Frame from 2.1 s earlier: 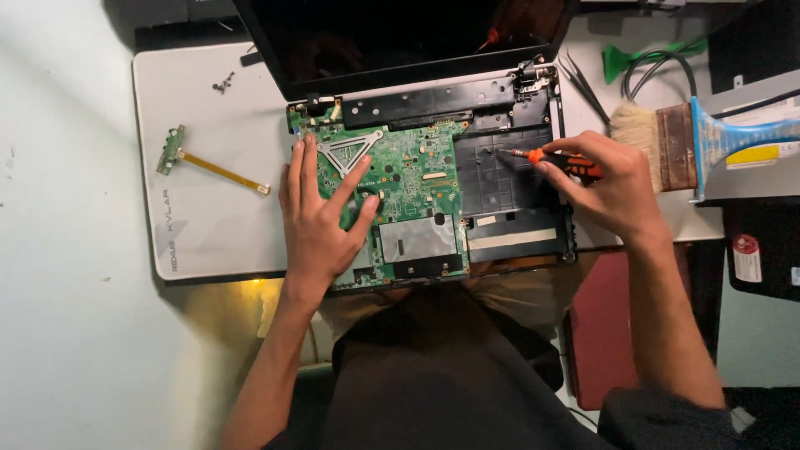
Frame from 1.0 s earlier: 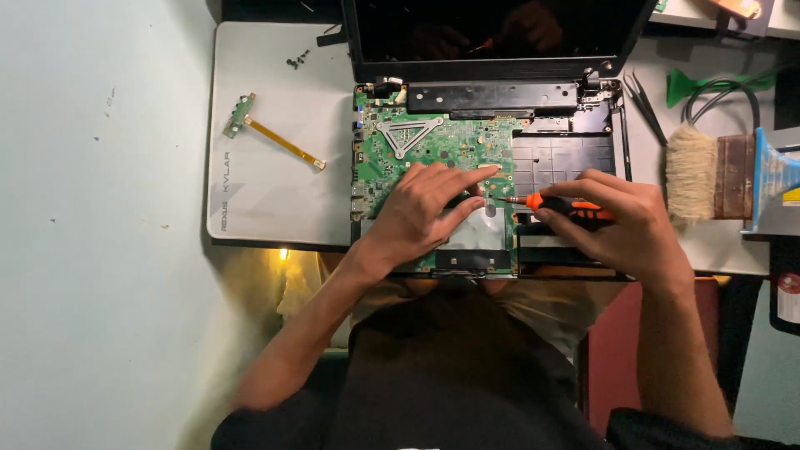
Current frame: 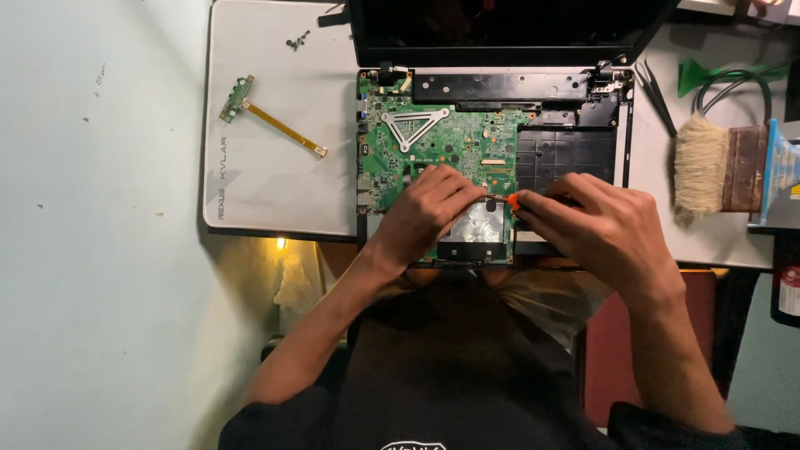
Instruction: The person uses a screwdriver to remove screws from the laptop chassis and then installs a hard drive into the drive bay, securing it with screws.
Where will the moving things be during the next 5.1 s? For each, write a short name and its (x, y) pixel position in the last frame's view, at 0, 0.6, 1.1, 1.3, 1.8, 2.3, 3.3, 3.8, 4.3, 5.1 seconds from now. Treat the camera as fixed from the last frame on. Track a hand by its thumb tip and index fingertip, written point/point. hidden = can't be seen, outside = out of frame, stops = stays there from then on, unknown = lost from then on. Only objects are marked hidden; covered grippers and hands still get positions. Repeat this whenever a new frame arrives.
orange and black screwdriver: (531, 204) (531, 210) (531, 203) (531, 203) (527, 210) (540, 233) (503, 271) (504, 263) stops
left hand: (473, 202)/(484, 189) (472, 207)/(482, 192) (474, 190)/(481, 182) (475, 192)/(481, 186) (476, 190)/(477, 190) (445, 239)/(452, 213) (479, 266)/(484, 238) (482, 273)/(494, 246) (494, 278)/(485, 250) (494, 280)/(500, 256)
right hand: (523, 212)/(523, 198) (517, 218)/(519, 200) (523, 209)/(523, 194) (522, 210)/(523, 193) (514, 216)/(515, 198) (536, 248)/(537, 226) (479, 282)/(496, 257) (484, 264)/(510, 255) (488, 269)/(510, 259) (489, 264)/(532, 266)

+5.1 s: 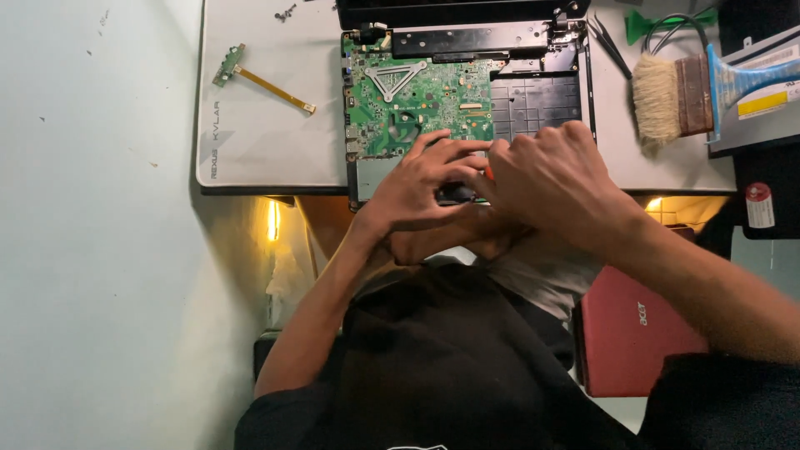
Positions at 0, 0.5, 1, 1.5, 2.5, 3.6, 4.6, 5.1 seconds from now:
orange and black screwdriver: (490, 171) (491, 177) (480, 174) (484, 177) (492, 184) (477, 192) (600, 102) (576, 93)
left hand: (483, 205)/(487, 184) (474, 192)/(485, 172) (478, 192)/(490, 168) (481, 214)/(495, 167) (482, 202)/(492, 167) (461, 177)/(477, 159) (478, 181)/(482, 131) (491, 151)/(481, 129)
right hand: (476, 173)/(517, 174) (451, 194)/(505, 163) (476, 188)/(487, 167) (489, 166)/(523, 189) (455, 194)/(514, 181) (506, 199)/(484, 184) (587, 118)/(599, 98) (566, 107)/(570, 88)

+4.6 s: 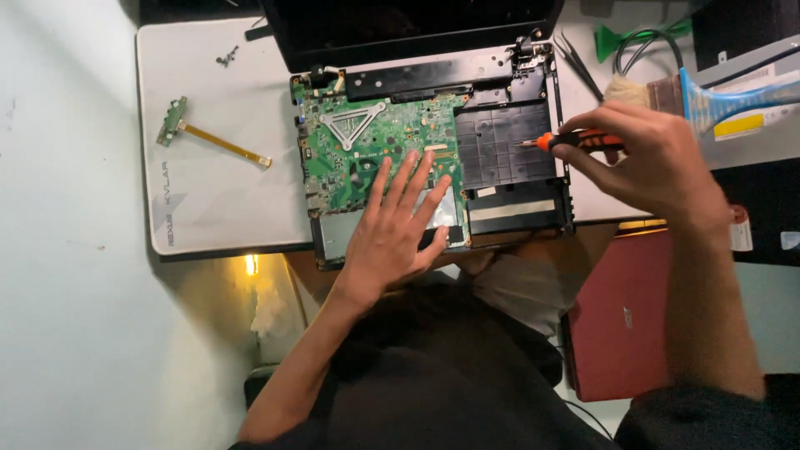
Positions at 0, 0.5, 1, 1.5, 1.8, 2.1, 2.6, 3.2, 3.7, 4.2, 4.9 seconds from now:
orange and black screwdriver: (569, 141) (546, 125) (543, 125) (534, 131) (532, 132) (527, 130) (526, 129) (525, 138) (533, 117) (513, 67) (504, 97)
left hand: (450, 226)/(449, 176) (459, 196)/(448, 171) (469, 145)/(471, 117) (468, 147)/(465, 134) (465, 147)/(463, 136) (461, 140)/(462, 133) (456, 137)/(458, 131) (462, 143)/(464, 136) (466, 142)/(456, 98) (469, 151)/(457, 105) (439, 176)/(428, 109)
right hand: (556, 158)/(567, 137) (535, 143)/(537, 121) (530, 141)/(534, 119) (522, 148)/(527, 124) (521, 149)/(525, 127) (518, 150)/(521, 122) (516, 145)/(521, 121) (520, 153)/(516, 132) (536, 141)/(538, 114) (510, 86)/(514, 62) (501, 120)/(505, 98)

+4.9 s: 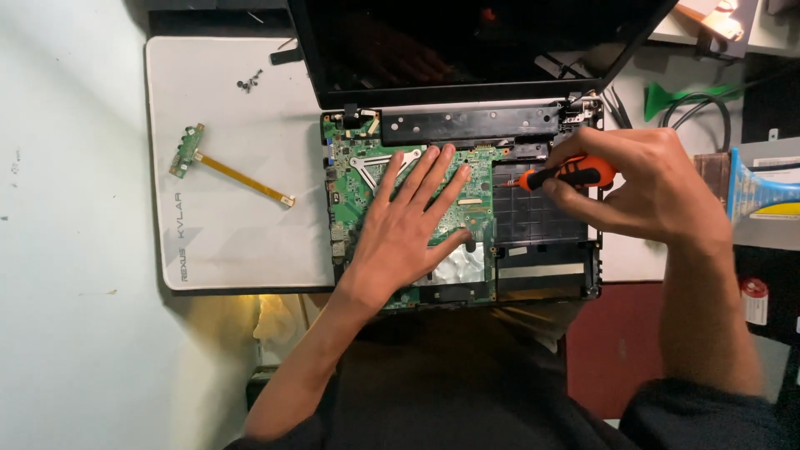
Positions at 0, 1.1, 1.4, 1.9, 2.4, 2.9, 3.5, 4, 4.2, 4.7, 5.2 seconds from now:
orange and black screwdriver: (559, 175) (470, 206) (470, 195) (477, 194) (609, 147) (667, 224) (688, 216) stops
silver drive with yellow label: (770, 202) (770, 202) (770, 202) (770, 202) (770, 202) (770, 202) (770, 202) (784, 212) outside (723, 262) (617, 186)
left hand: (473, 232)/(470, 164) (380, 188)/(376, 181) (316, 75)/(318, 75) (325, 66)/(325, 54) (476, 234)/(464, 184) (504, 272)/(506, 212) (565, 260)/(550, 225) (574, 331)/(578, 242) (547, 312)/(558, 243) (548, 315)/(552, 237) (548, 324)/(538, 242)
right hand: (550, 192)/(556, 168) (493, 201)/(497, 186) (494, 192)/(500, 180) (498, 191)/(504, 180) (595, 150)/(618, 147) (627, 221)/(641, 219) (757, 261)/(773, 265) (777, 248)/(779, 262) outside (792, 296)/(779, 286) (671, 194)/(657, 176)

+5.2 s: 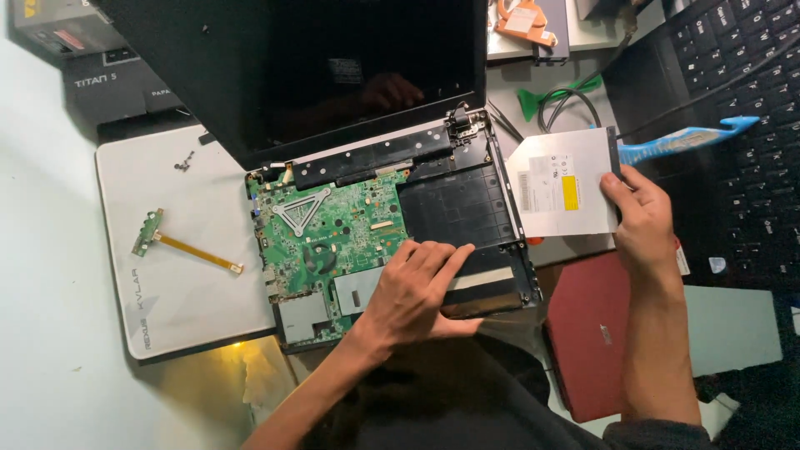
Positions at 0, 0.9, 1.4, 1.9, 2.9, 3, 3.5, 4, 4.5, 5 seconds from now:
silver drive with yellow label: (564, 183) (563, 174) (518, 188) (517, 188) (498, 196) (495, 197) (469, 204) (470, 206) stops
left hand: (488, 327)/(464, 246) (490, 324)/(467, 245) (486, 321)/(470, 249) (490, 319)/(467, 248) (450, 261)/(396, 203) (438, 278)/(396, 203) (439, 281)/(384, 199) (447, 283)/(386, 200) (346, 256)/(298, 200) (352, 259)/(302, 208)
right hand: (602, 178)/(592, 164) (598, 165)/(586, 155) (555, 174)/(544, 165) (534, 181)/(562, 174) (522, 197)/(550, 169) (530, 197)/(547, 169) (521, 196)/(516, 185) (514, 193)/(523, 194) (543, 199)/(523, 188) (559, 206)/(530, 194)

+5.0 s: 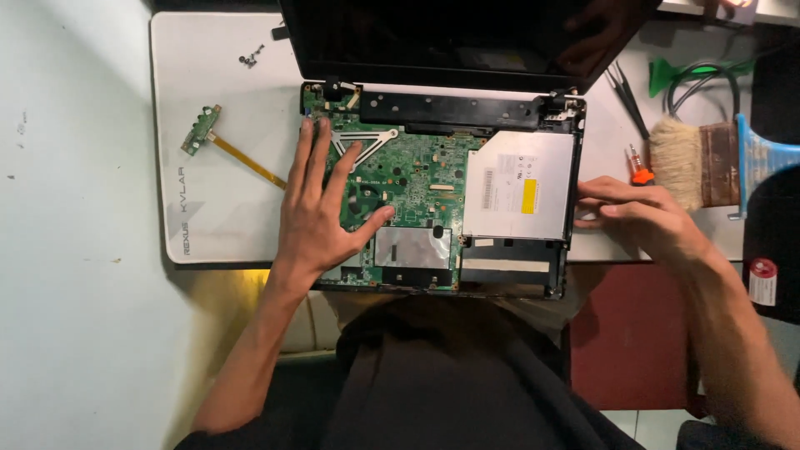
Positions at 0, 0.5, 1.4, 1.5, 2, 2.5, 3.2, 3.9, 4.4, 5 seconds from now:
orange and black screwdriver: (641, 176) (630, 197) (599, 124) (612, 124) (599, 137) (578, 166) (546, 175) stops
left hand: (394, 208)/(360, 138) (378, 201)/(360, 149) (368, 190)/(347, 140) (370, 190)/(347, 141) (338, 191)/(315, 141) (286, 54)/(289, 47) (251, 28)/(262, 21) (291, 43)/(296, 43) (289, 44)/(295, 42) (261, 26)/(265, 27)
right hand: (607, 212)/(578, 191) (620, 231)/(649, 202) (564, 138)/(570, 130) (570, 134)/(580, 125) (571, 138)/(588, 111) (551, 164)/(572, 136) (524, 171)/(533, 153) (522, 173)/(528, 157) stops

